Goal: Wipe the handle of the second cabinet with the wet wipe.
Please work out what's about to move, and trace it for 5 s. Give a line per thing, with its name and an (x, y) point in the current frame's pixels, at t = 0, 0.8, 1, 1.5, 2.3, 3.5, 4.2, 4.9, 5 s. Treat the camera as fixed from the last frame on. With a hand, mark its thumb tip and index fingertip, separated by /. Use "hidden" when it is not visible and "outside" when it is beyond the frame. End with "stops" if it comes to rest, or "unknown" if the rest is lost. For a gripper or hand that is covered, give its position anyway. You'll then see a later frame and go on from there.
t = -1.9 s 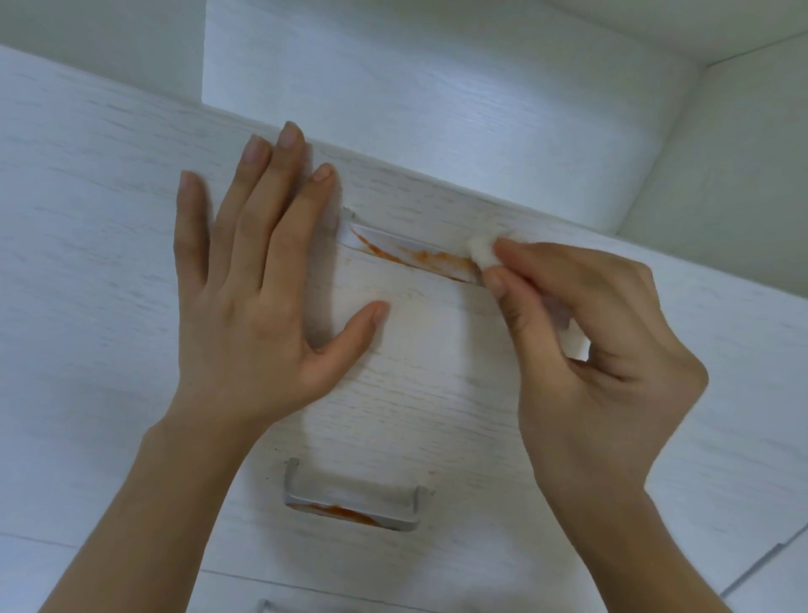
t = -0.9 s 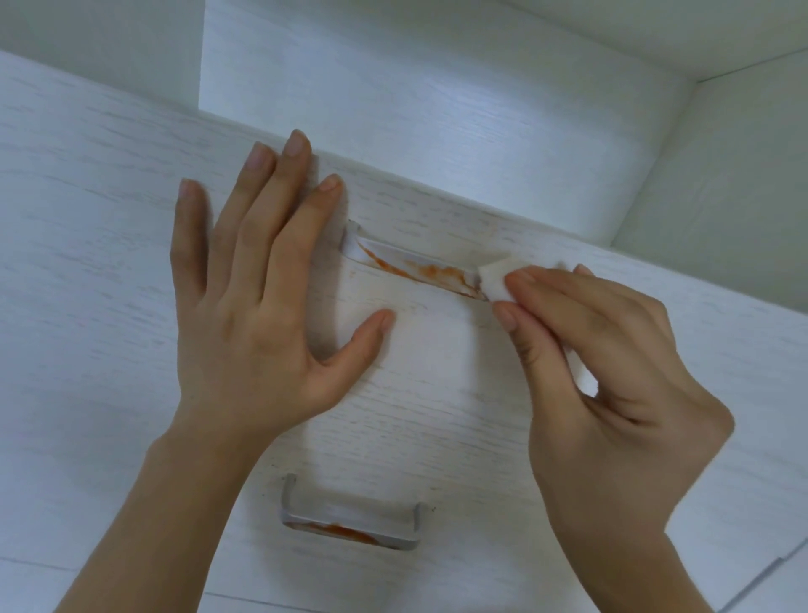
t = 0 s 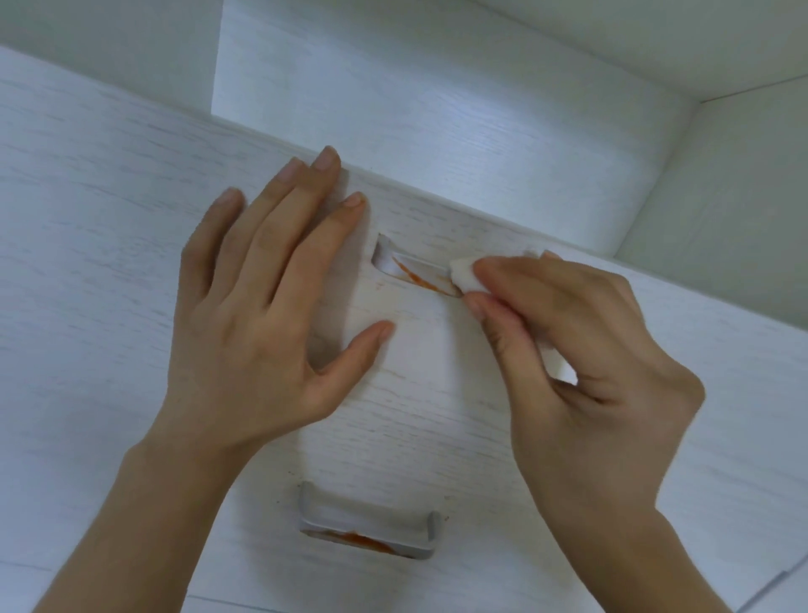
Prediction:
white wet wipe: (467, 274) (449, 268) (480, 277) (469, 279) (424, 269) (439, 229) (415, 260) (395, 249) (385, 260)
left hand: (386, 298)/(344, 188) (377, 293)/(331, 175) (377, 292)/(328, 176) (377, 291)/(331, 175) (375, 292)/(330, 177) (375, 289)/(331, 177) (372, 287)/(328, 175) (369, 284)/(330, 176) (366, 282)/(334, 178)
right hand: (489, 297)/(500, 265) (473, 295)/(489, 266) (490, 304)/(515, 275) (483, 303)/(503, 276) (444, 291)/(461, 263) (443, 244)/(442, 229) (422, 270)/(420, 230) (394, 252)/(398, 223) (375, 231)/(373, 209)

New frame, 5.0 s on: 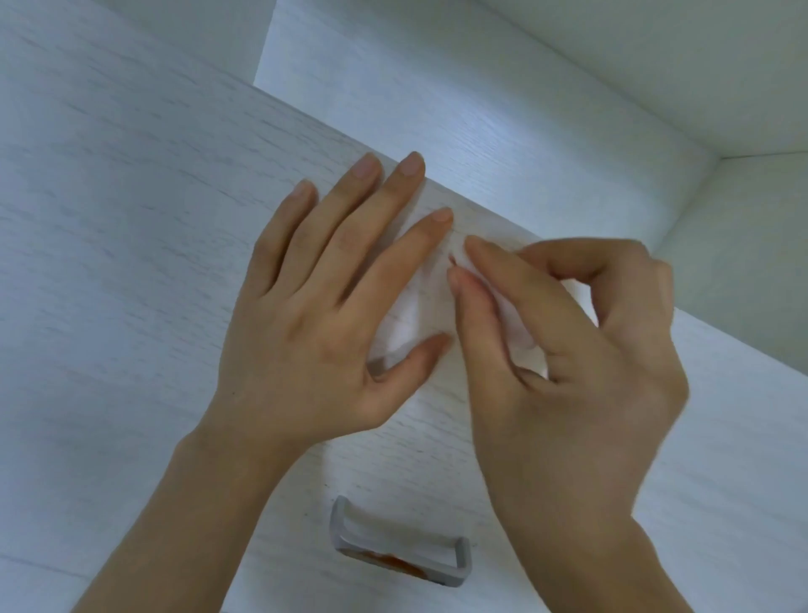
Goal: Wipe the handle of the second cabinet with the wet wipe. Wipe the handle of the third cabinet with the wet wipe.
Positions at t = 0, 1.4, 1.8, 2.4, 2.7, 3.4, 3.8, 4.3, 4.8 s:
white wet wipe: (486, 288) (524, 487) (489, 572) (471, 583) (491, 581) (465, 571) (452, 565) (443, 567) hidden
left hand: (444, 303)/(429, 196) (314, 540)/(312, 426) (333, 584)/(321, 490) (341, 574)/(320, 499) (343, 572)/(320, 503) unknown
right hand: (482, 259)/(480, 236) (515, 499)/(540, 475) (483, 583)/(501, 564) (477, 593)/(486, 562) (488, 595)/(501, 571) unknown

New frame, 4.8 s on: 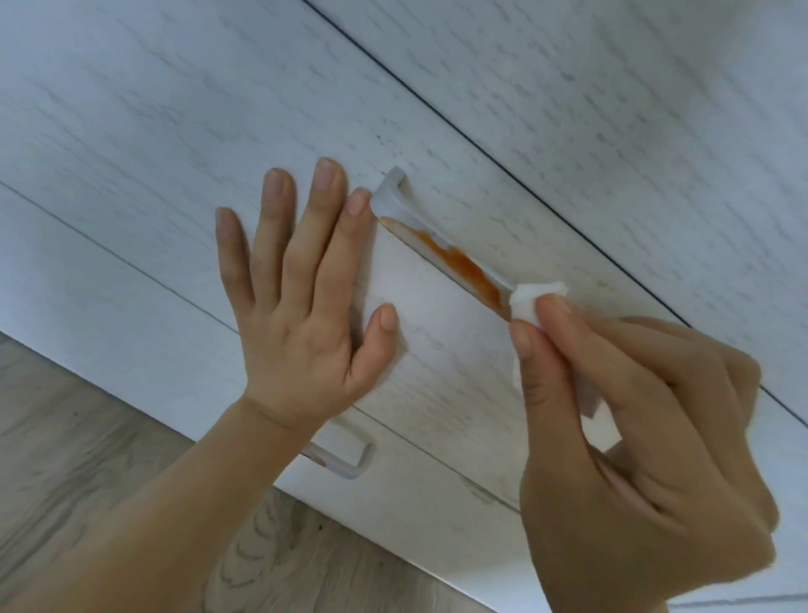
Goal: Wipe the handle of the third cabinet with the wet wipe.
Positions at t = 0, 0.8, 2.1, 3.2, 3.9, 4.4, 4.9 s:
white wet wipe: hidden hidden hidden (470, 275) (490, 277) (473, 264) (425, 249)

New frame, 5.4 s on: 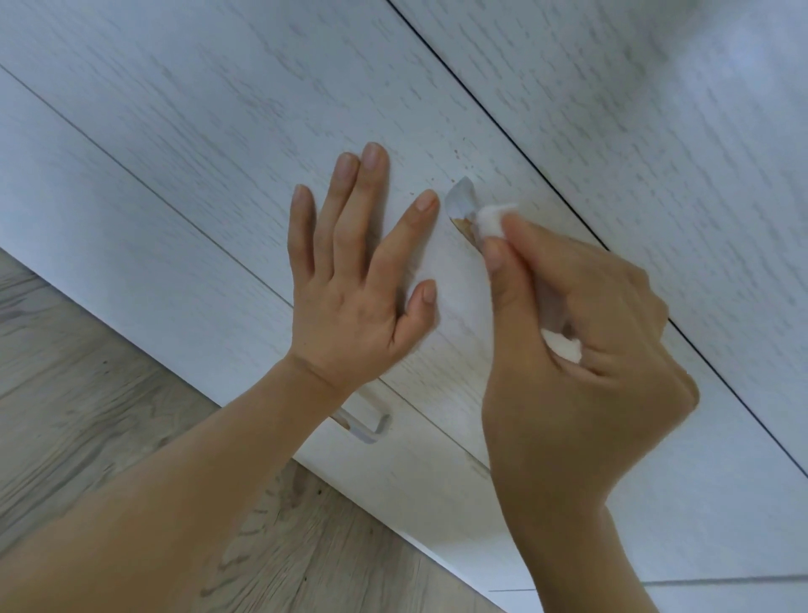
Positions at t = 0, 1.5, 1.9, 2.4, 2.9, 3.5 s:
white wet wipe: (495, 222) (448, 192) (531, 213) (475, 206) (486, 206) (541, 223)
left hand: (427, 262)/(415, 177) (376, 232)/(364, 152) stops
right hand: (498, 240)/(512, 225) (464, 222)/(467, 200) (503, 208)/(526, 170) (477, 222)/(498, 191) (464, 197)/(491, 146) (492, 196)/(523, 149)

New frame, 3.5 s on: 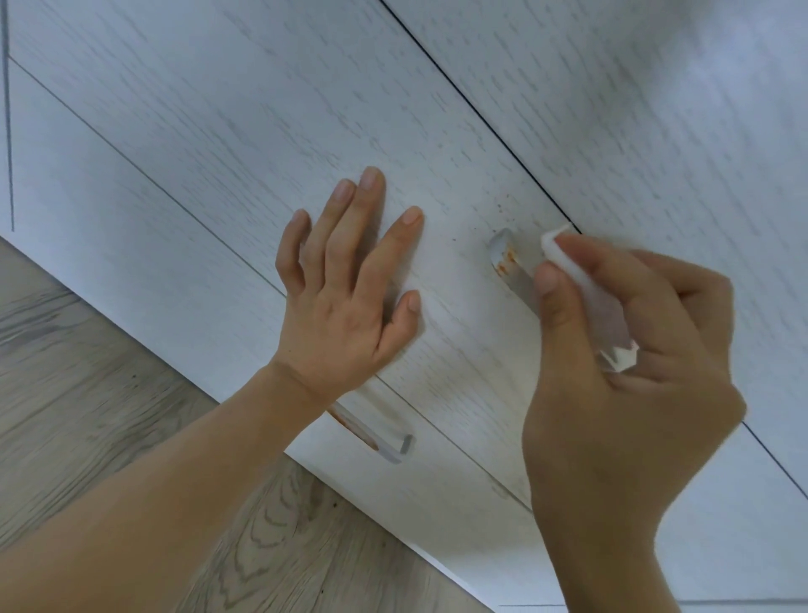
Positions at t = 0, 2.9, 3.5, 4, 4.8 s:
white wet wipe: (587, 288) (538, 279) (601, 364) (660, 414) (538, 299)
right hand: (541, 259)/(573, 225) (497, 260)/(490, 216) (567, 317)/(609, 315) (645, 383)/(661, 375) (522, 264)/(534, 258)

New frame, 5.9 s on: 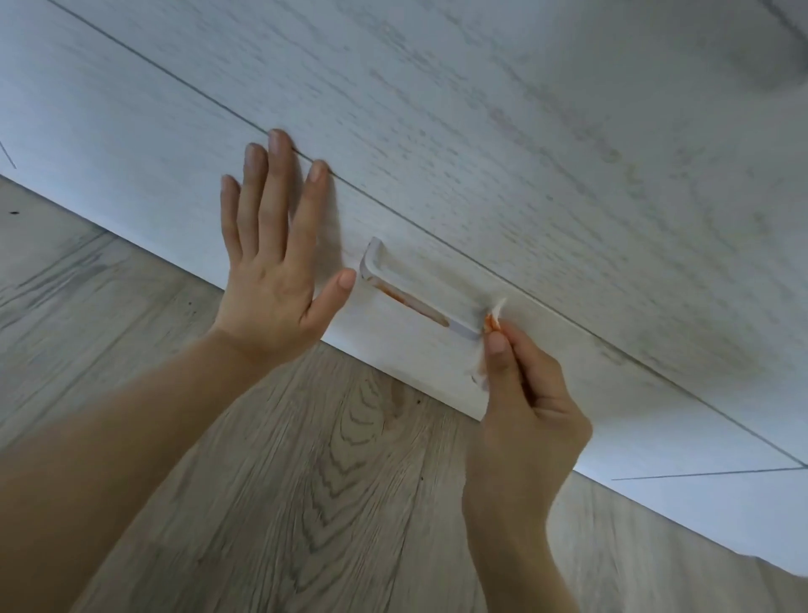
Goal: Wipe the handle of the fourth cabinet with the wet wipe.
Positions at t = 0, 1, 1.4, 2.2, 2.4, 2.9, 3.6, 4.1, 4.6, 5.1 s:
white wet wipe: (492, 324) (447, 312) (440, 304) (490, 351) (486, 340) (458, 317) (436, 311) (416, 299) (389, 289) (385, 287)
left hand: (352, 246)/(303, 152) (345, 242)/(302, 153) (345, 245)/(306, 153) (342, 241)/(302, 153) (344, 240)/(302, 154) (349, 241)/(310, 155) (344, 240)/(311, 155) (361, 251)/(310, 179) (374, 262)/(308, 178) (377, 264)/(309, 178)
right hand: (499, 327)/(503, 310) (460, 328)/(456, 316) (449, 309)/(451, 300) (462, 326)/(463, 319) (462, 318)/(472, 296) (471, 321)/(475, 300) (450, 312)/(455, 300) (426, 294)/(431, 288) (405, 286)/(413, 274) (394, 282)/(402, 270)

